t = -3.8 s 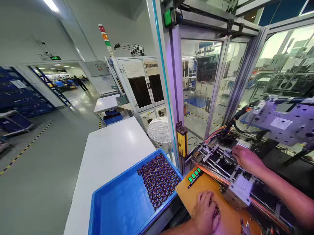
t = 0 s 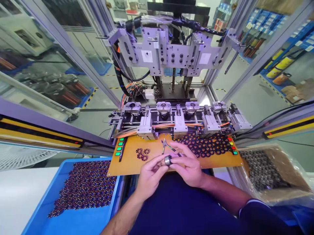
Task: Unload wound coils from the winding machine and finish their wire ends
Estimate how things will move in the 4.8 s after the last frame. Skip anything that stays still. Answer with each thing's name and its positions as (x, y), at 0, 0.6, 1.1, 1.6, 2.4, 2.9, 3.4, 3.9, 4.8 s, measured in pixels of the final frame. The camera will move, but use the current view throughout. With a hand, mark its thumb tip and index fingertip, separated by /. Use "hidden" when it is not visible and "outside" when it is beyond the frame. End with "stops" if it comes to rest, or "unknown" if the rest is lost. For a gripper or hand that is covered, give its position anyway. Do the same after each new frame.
bare black stator core: (168, 160) (162, 131) (163, 102) (164, 104) stops
bare black stator core: hidden hidden hidden hidden hidden (179, 142) (169, 157) (165, 152) (192, 102)
left hand: (167, 164)/(169, 155) (150, 153)/(146, 143) (139, 153)/(131, 146) (140, 152)/(133, 146) (139, 155)/(132, 147) (149, 161)/(151, 157) (170, 159)/(171, 151) (166, 157)/(167, 148) (139, 151)/(124, 146)
right hand: (172, 164)/(168, 162) (163, 132)/(161, 134) (164, 105)/(162, 107) (170, 106)/(163, 107) (169, 110)/(163, 109) (178, 146)/(177, 148) (172, 160)/(169, 158) (167, 155)/(164, 156) (194, 104)/(192, 106)

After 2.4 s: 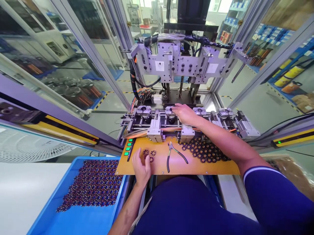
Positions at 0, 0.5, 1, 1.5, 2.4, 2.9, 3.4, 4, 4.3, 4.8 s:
bare black stator core: hidden (185, 146) (177, 158) (173, 154) (199, 108) stops
left hand: (147, 156)/(141, 148) (157, 162)/(159, 159) (178, 161)/(179, 153) (173, 158)/(175, 150) (146, 152)/(133, 147) (147, 153)/(134, 147) (146, 153)/(135, 147) (151, 157)/(140, 150) (158, 164)/(155, 158) (183, 163)/(182, 162)
right hand: (177, 114)/(171, 113) (184, 150)/(182, 152) (180, 161)/(177, 159) (175, 156)/(173, 157) (201, 110)/(198, 111) (206, 111)/(197, 109) (205, 115)/(195, 111) (209, 115)/(200, 111) (203, 149)/(199, 145) (196, 155)/(193, 157)

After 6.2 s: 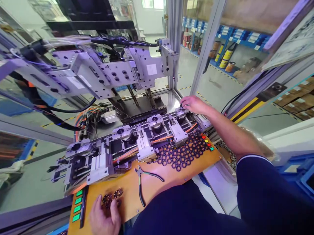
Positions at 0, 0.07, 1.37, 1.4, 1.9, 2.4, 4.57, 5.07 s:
stator coil wound with red wire: (116, 204) (116, 204) (116, 204) (116, 204) (116, 204) (116, 204) (110, 227) outside
left hand: (115, 199)/(99, 194) (115, 198)/(98, 193) (115, 198)/(102, 192) (115, 198)/(102, 192) (105, 213)/(93, 209) (112, 210)/(99, 205) (118, 221)/(106, 226) outside
right hand: (184, 107)/(181, 109) (184, 108)/(180, 110) (189, 113)/(180, 113) (189, 114)/(180, 113) (200, 117)/(194, 114) (217, 143)/(216, 142) (210, 139)/(212, 141) (209, 185)/(206, 178)

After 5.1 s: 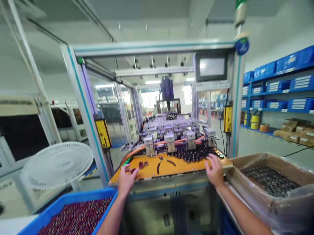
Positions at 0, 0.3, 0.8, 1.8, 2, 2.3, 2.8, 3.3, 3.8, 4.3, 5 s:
stator coil wound with red wire: (130, 170) (127, 165) (130, 180) (163, 233) outside outside outside outside outside outside outside
left hand: (133, 161)/(132, 163) (130, 159)/(129, 158) (135, 176)/(125, 172) outside/(155, 218) outside/(160, 220) outside/(153, 221) outside/(164, 230) outside outside outside outside
right hand: (207, 158)/(206, 157) (186, 178)/(183, 174) (172, 204)/(168, 197) outside outside outside outside outside outside outside outside

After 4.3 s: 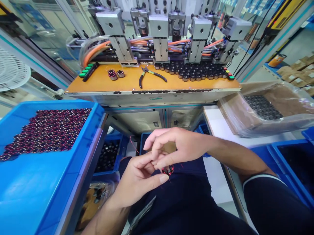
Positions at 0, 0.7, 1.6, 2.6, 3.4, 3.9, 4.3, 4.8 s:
stator coil wound with red wire: (167, 168) (161, 164) (158, 164) (156, 171) (159, 158) (160, 162) (163, 154) (161, 155)
left hand: (170, 176)/(171, 163) (163, 171)/(161, 160) (162, 176)/(160, 156) (157, 186)/(162, 164) (160, 165)/(161, 149) (140, 178)/(150, 156) (163, 160)/(165, 153) (167, 160)/(155, 149)
right hand: (157, 168)/(158, 162) (163, 156)/(166, 158) (164, 160)/(166, 165) (164, 173)/(166, 169) (165, 161)/(165, 162) (167, 162)/(167, 163) (168, 158)/(169, 161) (169, 149)/(170, 155)

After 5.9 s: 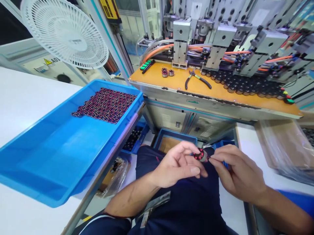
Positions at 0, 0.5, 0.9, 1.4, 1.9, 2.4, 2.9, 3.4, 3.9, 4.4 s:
stator coil wound with red wire: (201, 155) (201, 160) (205, 157) (203, 151) (201, 152) (201, 150) (200, 154) (203, 153) (196, 154) (168, 139)
left hand: (199, 174)/(196, 157) (195, 164)/(201, 161) (196, 171)/(191, 147) (201, 158)/(201, 150) (198, 159)/(193, 150) (194, 158)/(191, 140) (199, 162)/(205, 147) (195, 159)/(208, 151) (193, 160)/(199, 153) (167, 146)/(171, 141)
right hand: (213, 158)/(210, 161) (212, 161)/(210, 166) (213, 153)/(213, 158) (214, 153)/(215, 158) (209, 152)/(211, 160) (202, 160)/(199, 151) (204, 160)/(206, 153) (209, 155)/(207, 157) (205, 151)/(204, 159) (181, 79)/(194, 68)

